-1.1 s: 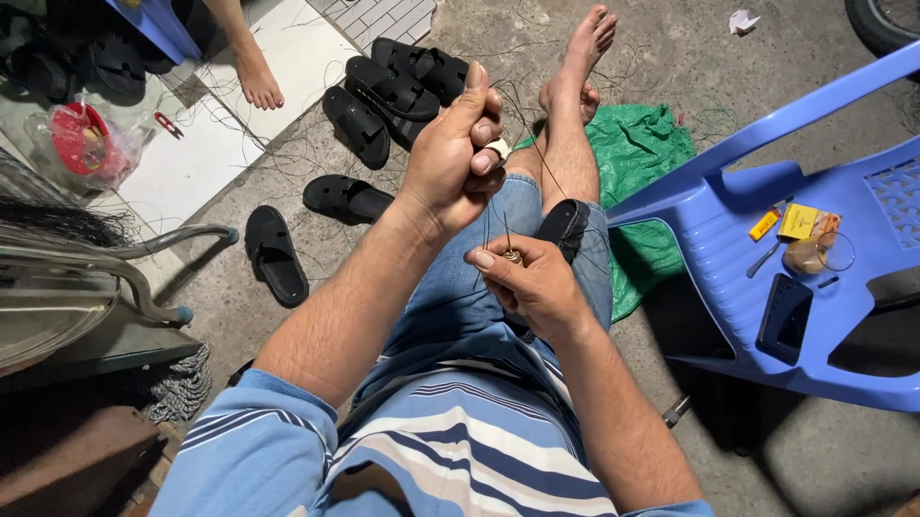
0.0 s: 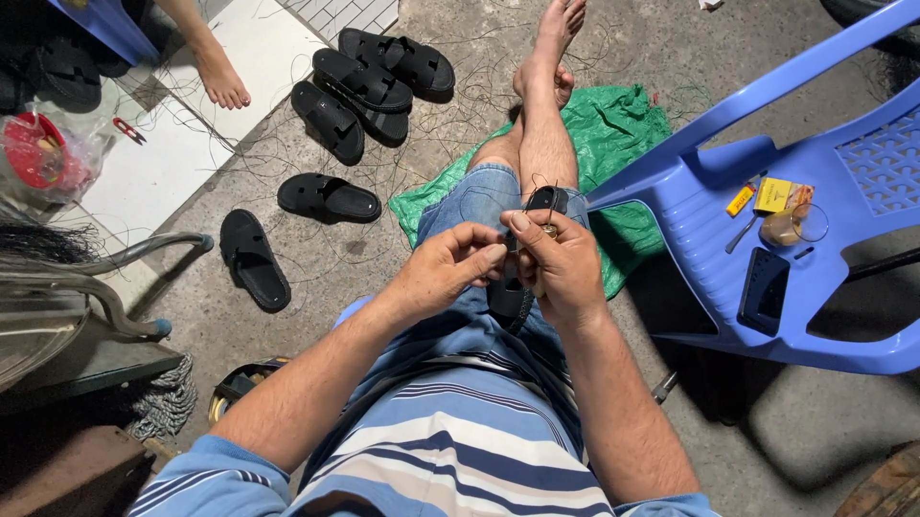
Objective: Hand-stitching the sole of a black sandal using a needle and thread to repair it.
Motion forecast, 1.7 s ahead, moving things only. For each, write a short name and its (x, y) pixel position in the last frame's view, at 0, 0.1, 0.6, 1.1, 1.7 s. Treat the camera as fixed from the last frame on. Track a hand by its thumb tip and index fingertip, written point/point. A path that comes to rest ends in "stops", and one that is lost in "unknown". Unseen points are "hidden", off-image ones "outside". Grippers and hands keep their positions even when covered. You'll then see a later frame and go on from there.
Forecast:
stitching needle with brass handle: (548, 231) (545, 232) (547, 236) (549, 238) (708, 247)
black thread: (510, 238) (510, 241) (512, 252) (513, 250) (584, 237)
left hand: (503, 251)/(505, 246) (506, 253)/(510, 242) (507, 265)/(507, 266) (503, 265)/(514, 255) (443, 271)/(443, 275)
right hand: (514, 216)/(511, 219) (512, 218)/(510, 223) (514, 221)/(513, 224) (515, 226)/(515, 228) (745, 159)/(736, 164)

